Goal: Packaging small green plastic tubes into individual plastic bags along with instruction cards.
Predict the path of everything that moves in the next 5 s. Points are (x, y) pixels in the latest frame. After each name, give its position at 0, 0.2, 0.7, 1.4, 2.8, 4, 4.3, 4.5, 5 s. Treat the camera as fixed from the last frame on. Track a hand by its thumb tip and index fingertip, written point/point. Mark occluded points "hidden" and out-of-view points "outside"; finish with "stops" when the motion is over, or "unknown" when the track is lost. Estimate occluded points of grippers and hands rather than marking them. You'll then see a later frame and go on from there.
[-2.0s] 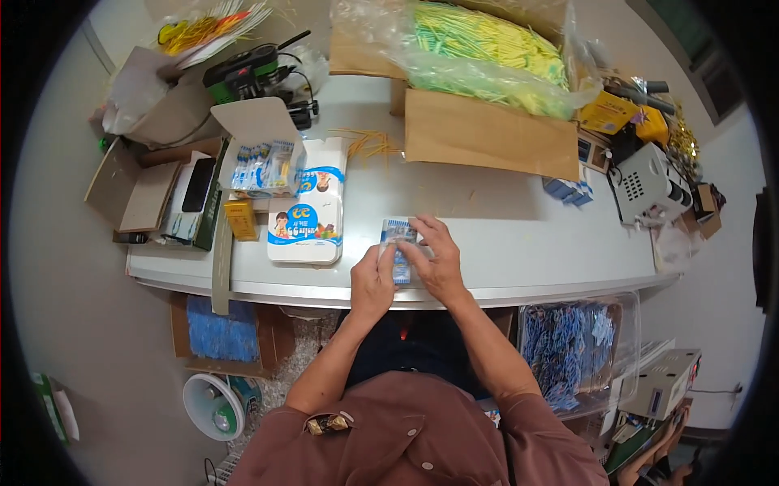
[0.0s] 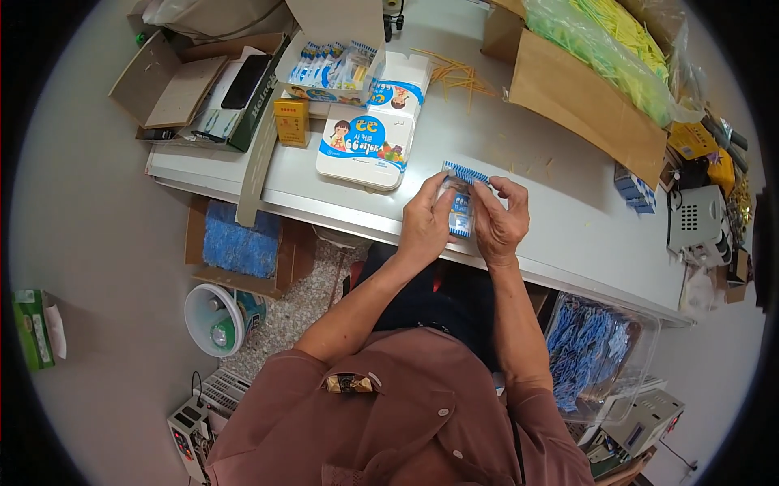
stack of blue-edged plastic bags: (461, 200) (460, 199) (457, 189) (433, 137) (438, 155) stops
thin stack of blue-edged plastic bags: hidden hidden hidden (526, 168) hidden (460, 236) (455, 237) (451, 237) (442, 237)
left hand: (452, 192)/(452, 176) (451, 193)/(449, 176) (446, 183)/(443, 162) (442, 167)/(442, 146) (475, 206)/(471, 214) (445, 195)/(453, 215) (432, 209)/(427, 207) (403, 191)/(403, 174) (427, 202)/(427, 216)
right hand: (476, 194)/(478, 183) (475, 194)/(476, 186) (466, 180)/(465, 173) (541, 164)/(539, 150) (483, 198)/(479, 213) (478, 213)/(476, 221) (420, 237)/(429, 229) (422, 217)/(429, 212) (469, 237)/(467, 241)

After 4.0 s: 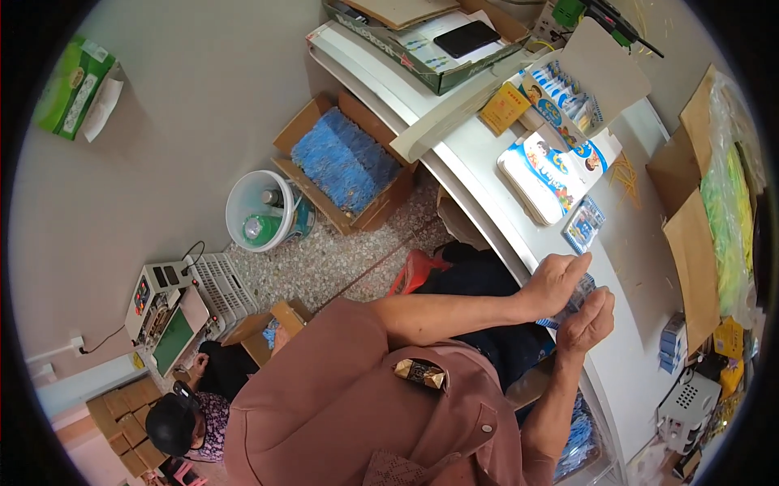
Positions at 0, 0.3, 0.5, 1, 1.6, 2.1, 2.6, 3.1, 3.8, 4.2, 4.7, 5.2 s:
thin stack of blue-edged plastic bags: (576, 299) (573, 297) (571, 297) (568, 295) hidden hidden hidden (598, 303) (601, 303) (615, 274) (604, 262) (655, 294)
blue-edged plastic bag: hidden hidden hidden hidden hidden hidden hidden hidden hidden (579, 235) (595, 236) (723, 284)
left hand: (591, 262)/(579, 279) (572, 265)/(566, 259) (566, 236)/(565, 222) (574, 257)/(558, 265) (580, 267)/(572, 278) (591, 275)/(578, 278) (588, 258)/(579, 262) (596, 267)/(586, 272) (583, 283)/(578, 285) (574, 239)/(567, 242) (591, 243)/(592, 242) (714, 262)/(722, 261)
right hand: (602, 291)/(589, 295) (553, 280)/(565, 279) (576, 268)/(580, 268) (585, 304)/(577, 305) (583, 306)/(582, 301) (592, 306)/(592, 298) (600, 305)/(592, 299) (622, 297)/(602, 296) (593, 288)/(587, 286) (608, 271)/(600, 266) (594, 265)/(596, 266) (736, 341)/(748, 326)

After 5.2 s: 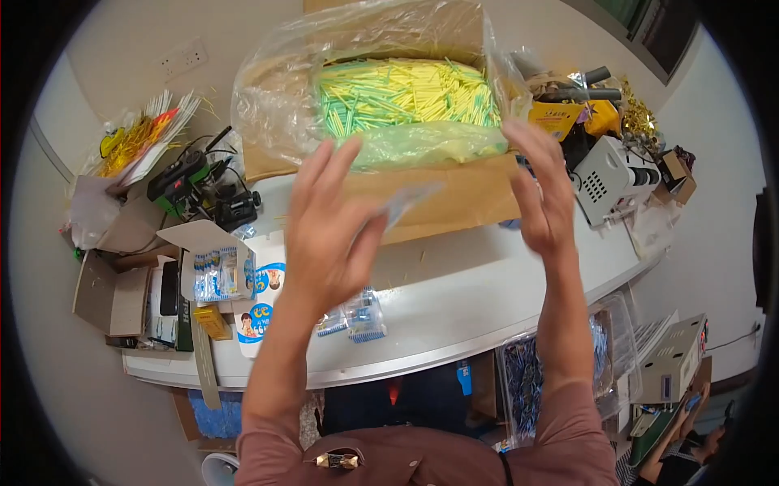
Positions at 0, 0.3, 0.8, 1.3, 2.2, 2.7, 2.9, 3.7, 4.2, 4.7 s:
blue-edged plastic bag: (402, 204) (408, 210) (417, 219) (425, 226) (387, 250) (374, 285) (377, 297) (419, 334) (417, 334) (417, 320)
bunch of yellow-green tubes: hidden hidden hidden hidden (459, 266) (463, 281) (451, 285) (456, 281) (433, 298) (419, 317)
large clear plastic liner bag: (383, 115) (379, 112) (377, 129) (375, 147) stops
left hand: (365, 220)/(367, 205) (397, 197)/(396, 192) (396, 226)/(399, 214) (399, 240)/(403, 227) (385, 264)/(391, 250) (372, 290)/(377, 284) (374, 296)/(378, 292) (411, 332)/(415, 336) (413, 331)/(417, 333) (412, 319)/(414, 311)
right hand: (503, 173)/(495, 141) (454, 172)/(446, 142) (468, 147)/(465, 132) (438, 118)/(429, 108) (461, 259)/(443, 267) (451, 287)/(442, 283) (448, 285)/(442, 276) (463, 275)/(450, 272) (437, 295)/(419, 297) (437, 294)/(415, 286)

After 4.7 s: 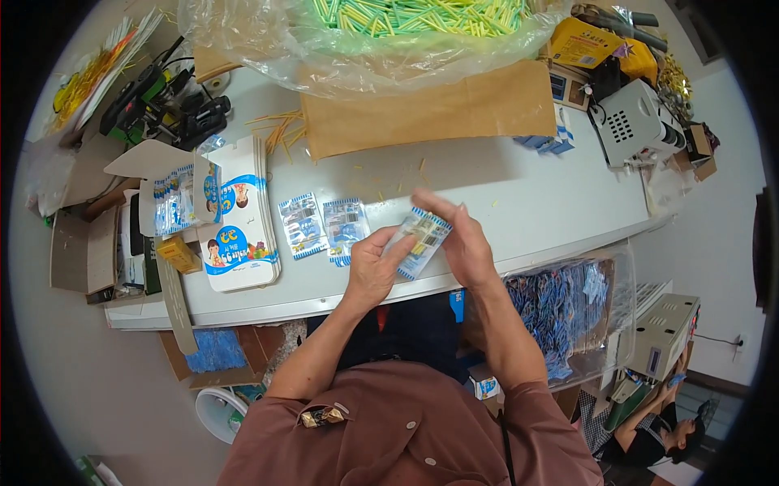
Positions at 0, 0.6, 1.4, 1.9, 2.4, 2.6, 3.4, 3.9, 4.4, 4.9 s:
blue-edged plastic bag: (417, 242) (521, 216) (520, 209) stops
blue-edged plastic bag: hidden hidden (337, 215) (354, 225) (361, 219) (363, 218) (365, 196) (389, 203) (408, 242) (423, 270)
bunch of yellow-green tubes: (421, 238) (522, 220) (520, 213) stops
bunch of yellow-green tubes: hidden hidden hidden hidden hidden hidden (445, 209) (479, 202) (480, 203) (458, 210)
left hand: (412, 239)/(415, 229) (354, 229)/(329, 219) (330, 215)/(333, 222) (347, 224)/(355, 226) (356, 216)/(365, 215) (359, 215)/(368, 215) (347, 189)/(358, 170) (371, 200)/(376, 193) (404, 234)/(407, 243) (418, 259)/(420, 266)
right hand: (446, 212)/(419, 199) (522, 200)/(530, 196) (525, 16)/(522, 4) outside outside outside (454, 190)/(438, 195) (461, 200)/(450, 193) (486, 190)/(472, 188) (467, 196)/(451, 198)

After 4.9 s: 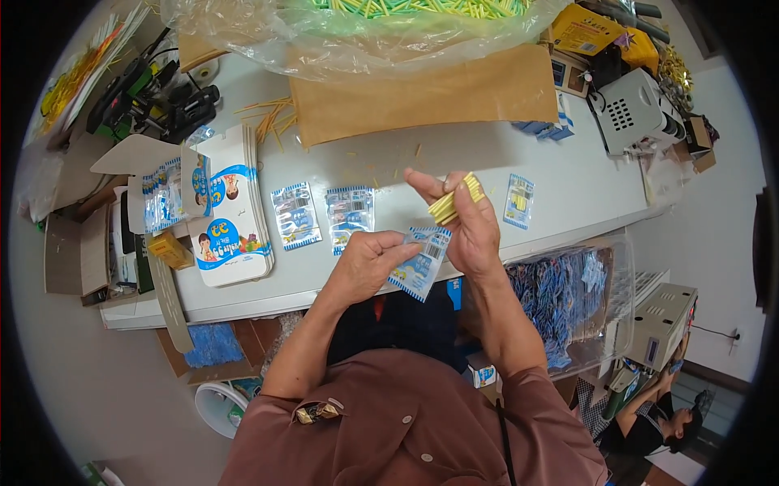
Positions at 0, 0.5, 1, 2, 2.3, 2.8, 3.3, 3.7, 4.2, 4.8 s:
blue-edged plastic bag: (420, 261) (417, 253) (417, 242) (490, 201) (492, 198) (493, 194) (496, 189) stops
blue-edged plastic bag: hidden hidden hidden hidden (351, 201) (360, 204) (373, 210) (369, 210) (367, 208) (376, 224)
bunch of yellow-green tubes: (456, 199) (444, 209) (417, 237) (487, 206) (490, 203) (490, 201) (496, 194) stops
bunch of yellow-green tubes: hidden hidden hidden hidden hidden hidden hidden hidden outside (490, 179)
left hand: (415, 250)/(417, 257) (412, 240)/(416, 244) (413, 228)/(415, 220) (354, 218)/(332, 208) (346, 209)/(336, 211) (348, 202)/(349, 200) (369, 205)/(369, 196) (369, 210)/(372, 205) (370, 202)/(376, 195) (368, 217)/(375, 208)
right hand: (465, 185)/(448, 187) (441, 200)/(426, 204) (448, 189)/(416, 193) (496, 196)/(505, 201) (564, 111)/(569, 111) (492, 199)/(505, 199) (550, 4)/outside outside outside (477, 178)/(470, 173)

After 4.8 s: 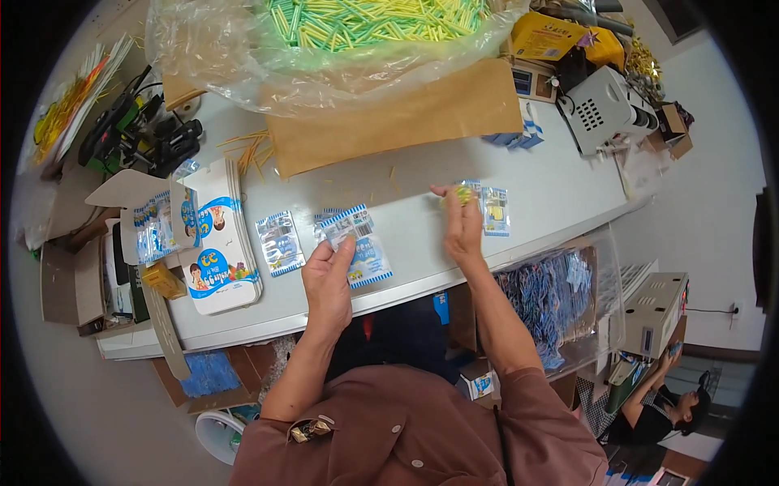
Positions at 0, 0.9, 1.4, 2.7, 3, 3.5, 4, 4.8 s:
blue-edged plastic bag: (357, 247) (392, 270) (390, 261) (358, 244) (378, 240) (465, 214) stops
bunch of yellow-green tubes: (464, 194) (431, 204) (413, 221) (369, 222) (389, 231) (467, 219) (459, 219) (459, 219)
left hand: (348, 240)/(354, 231) (386, 263)/(390, 268) (389, 263)/(394, 262) (351, 244)/(356, 231) (367, 251)/(367, 233) (341, 246)/(315, 240) (325, 240)/(317, 240) (319, 231)/(313, 234)
right hand: (451, 195)/(444, 191) (436, 194)/(422, 192) (409, 219)/(395, 219) (402, 205)/(404, 193) (401, 242)/(398, 236) (481, 198)/(479, 200) (510, 40)/(507, 27) outside

